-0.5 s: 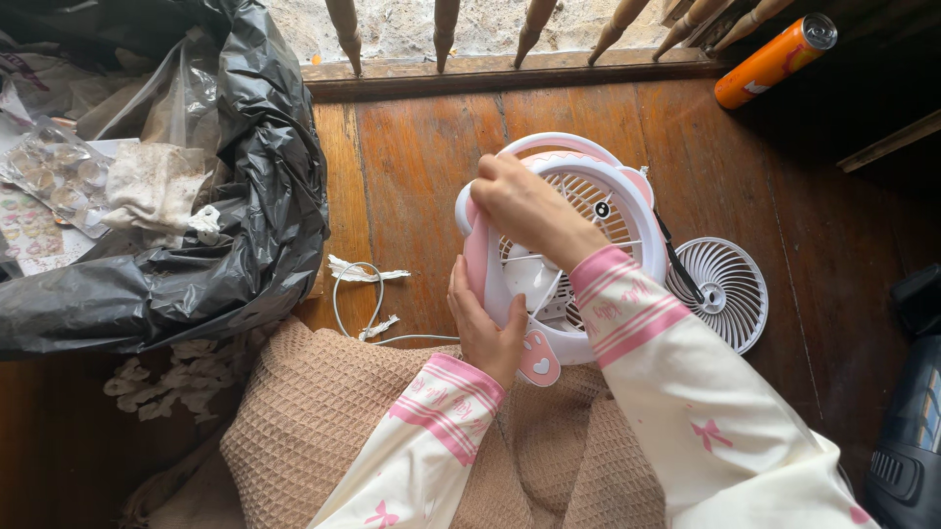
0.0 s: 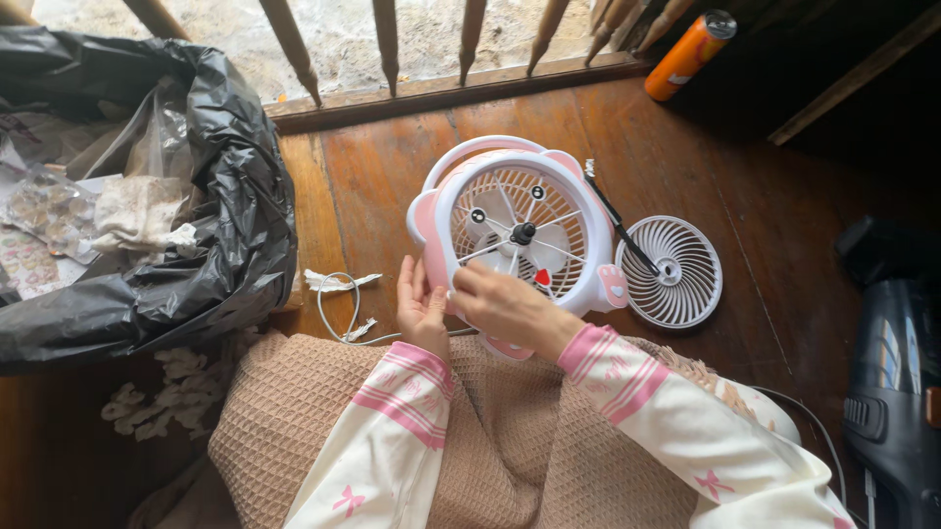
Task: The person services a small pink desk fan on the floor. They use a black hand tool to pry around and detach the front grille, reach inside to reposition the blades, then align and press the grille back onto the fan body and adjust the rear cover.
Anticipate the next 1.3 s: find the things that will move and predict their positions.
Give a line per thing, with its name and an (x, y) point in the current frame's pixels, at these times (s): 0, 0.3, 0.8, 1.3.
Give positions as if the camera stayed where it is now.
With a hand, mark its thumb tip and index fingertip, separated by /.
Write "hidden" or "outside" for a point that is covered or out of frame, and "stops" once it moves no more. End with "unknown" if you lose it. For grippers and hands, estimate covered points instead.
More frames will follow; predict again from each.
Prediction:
pink and white desk fan: (518, 242) (510, 237) (490, 237) (482, 241)
left hand: (441, 279)/(407, 245) (433, 269)/(400, 237) (469, 291)/(399, 272) (430, 281)/(385, 245)
right hand: (468, 316)/(462, 303) (477, 330)/(472, 320) (634, 273)/(624, 268) (569, 285)/(567, 279)

